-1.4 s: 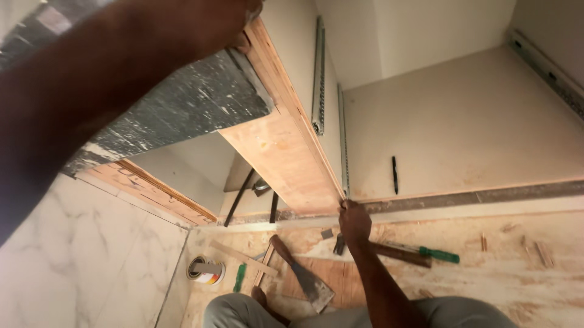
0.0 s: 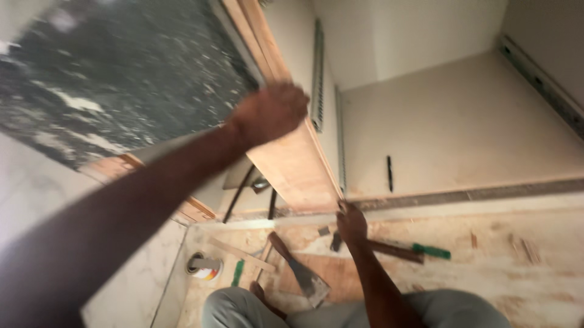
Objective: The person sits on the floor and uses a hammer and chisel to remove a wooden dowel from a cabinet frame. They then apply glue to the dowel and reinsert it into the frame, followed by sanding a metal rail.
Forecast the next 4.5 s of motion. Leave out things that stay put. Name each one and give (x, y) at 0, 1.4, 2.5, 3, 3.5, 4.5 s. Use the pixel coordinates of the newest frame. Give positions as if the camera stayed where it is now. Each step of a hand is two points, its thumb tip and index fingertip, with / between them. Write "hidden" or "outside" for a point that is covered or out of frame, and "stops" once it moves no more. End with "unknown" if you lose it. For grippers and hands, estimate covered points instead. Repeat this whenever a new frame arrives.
long grey laminate strip: (308, 125) (365, 127) (497, 234) (447, 228) (445, 230) (460, 217)
left hand: (281, 121)/(289, 104) (282, 91)/(279, 67) (333, 303)/(336, 316) (357, 281)/(348, 274) (355, 277)/(349, 261) (224, 272)/(205, 268)
right hand: (338, 213)/(340, 202) (350, 224)/(342, 216) (542, 165)/(534, 178) (445, 215)/(441, 211) (445, 219)/(442, 226) (415, 262)/(420, 262)

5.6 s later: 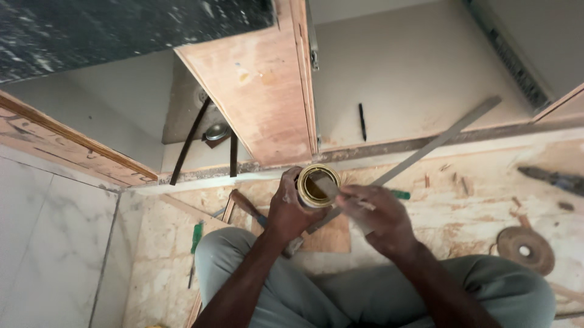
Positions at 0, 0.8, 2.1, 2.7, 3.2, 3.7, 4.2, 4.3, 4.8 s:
open glue can: (318, 187) (318, 191) (232, 167) (240, 165) (241, 163) stops
small flat glue spreader: (330, 189) (334, 203) (343, 173) (315, 177) (306, 170) (305, 172) (303, 176) (300, 177) (308, 177)
left hand: (328, 209)/(298, 165) (330, 212)/(305, 166) (251, 174)/(211, 149) (260, 173)/(223, 148) (261, 173)/(225, 147) stops
right hand: (353, 214)/(340, 197) (347, 210)/(330, 196) (359, 180)/(356, 176) (328, 179)/(330, 170) (327, 179)/(327, 166) (326, 183)/(327, 169) (324, 186)/(325, 171) (321, 188)/(322, 172) (326, 185)/(325, 168)

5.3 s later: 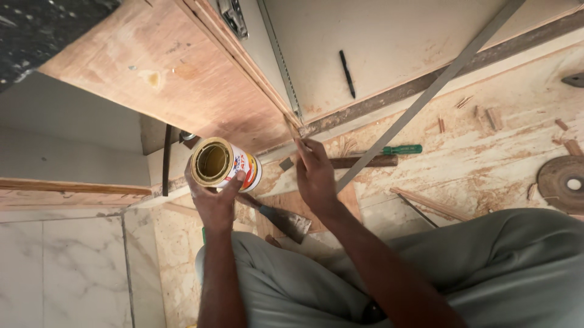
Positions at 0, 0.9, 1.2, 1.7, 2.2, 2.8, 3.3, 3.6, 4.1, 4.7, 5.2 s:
open glue can: (224, 166) (227, 165) (227, 164) (223, 164) (224, 165) (221, 165) (212, 169) (210, 169) (211, 168) (204, 172) (200, 172)
small flat glue spreader: (295, 134) (310, 143) (313, 145) (313, 151) (316, 148) (292, 123) (283, 115) (297, 144) (316, 137) (308, 118) (297, 126)
left hand: (242, 173)/(199, 152) (244, 172)/(201, 151) (246, 172)/(200, 151) (242, 171)/(196, 153) (243, 172)/(198, 152) (241, 173)/(198, 155) (234, 174)/(189, 157) (230, 174)/(185, 159) (231, 175)/(188, 161) (226, 176)/(179, 165) (222, 174)/(175, 165)
right hand: (300, 160)/(296, 138) (314, 158)/(308, 139) (314, 157)/(309, 139) (311, 158)/(308, 141) (320, 155)/(315, 142) (299, 150)/(298, 128) (273, 138)/(282, 120) (299, 158)/(297, 138) (327, 146)/(315, 137) (293, 136)/(313, 119) (281, 141)/(301, 122)

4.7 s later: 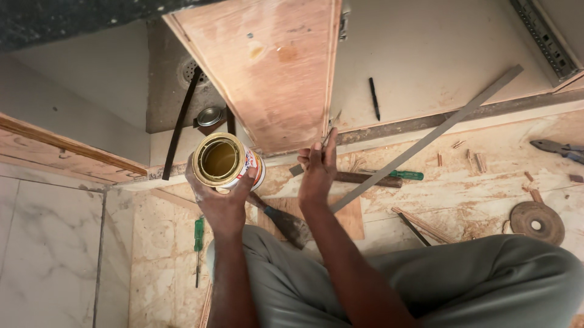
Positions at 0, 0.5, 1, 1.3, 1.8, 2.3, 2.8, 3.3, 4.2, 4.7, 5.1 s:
open glue can: (228, 163) (223, 162) (228, 164) (234, 162) (239, 163) (237, 161) (236, 161) (239, 162) stops
small flat glue spreader: (330, 129) (316, 135) (338, 138) (332, 137) (327, 131) (335, 130) (332, 133) (332, 133) (339, 125) (338, 115) (321, 112)
left hand: (253, 171)/(199, 152) (248, 169)/(195, 151) (251, 169)/(199, 152) (257, 168)/(204, 149) (259, 169)/(208, 148) stops
right hand: (315, 144)/(333, 132) (300, 146)/(318, 133) (349, 154)/(344, 137) (341, 150)/(336, 135) (337, 146)/(332, 129) (346, 147)/(339, 133) (345, 151)/(337, 136) (350, 148)/(339, 134) (359, 141)/(347, 129) (356, 128)/(346, 118) (326, 136)/(323, 117)

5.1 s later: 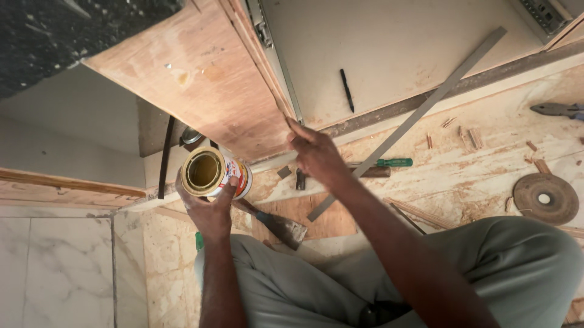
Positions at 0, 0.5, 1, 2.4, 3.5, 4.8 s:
open glue can: (215, 175) (216, 175) (219, 176) (221, 174) (222, 174) (271, 179)
small flat glue spreader: (285, 115) (295, 130) (277, 105) (277, 117) (307, 146) (273, 181)
left hand: (236, 178)/(186, 165) (236, 180)/(188, 166) (238, 179)/(191, 165) (240, 179)/(193, 163) (241, 179)/(193, 162) (288, 193)/(251, 165)
right hand: (291, 138)/(290, 119) (302, 142)/(299, 127) (278, 133)/(279, 114) (282, 146)/(285, 123) (310, 161)/(311, 148) (289, 193)/(279, 183)

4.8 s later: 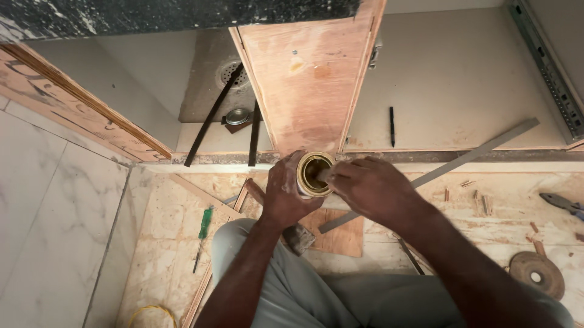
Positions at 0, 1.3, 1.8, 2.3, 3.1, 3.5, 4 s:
open glue can: (314, 174) (294, 170) (295, 168) (292, 168) hidden hidden hidden
small flat glue spreader: (327, 176) outside hidden outside outside outside outside
left hand: (323, 192)/(303, 155) (312, 186)/(283, 150) (311, 184)/(282, 148) (309, 180)/(280, 146) unknown
right hand: (337, 191)/(331, 180) outside unknown

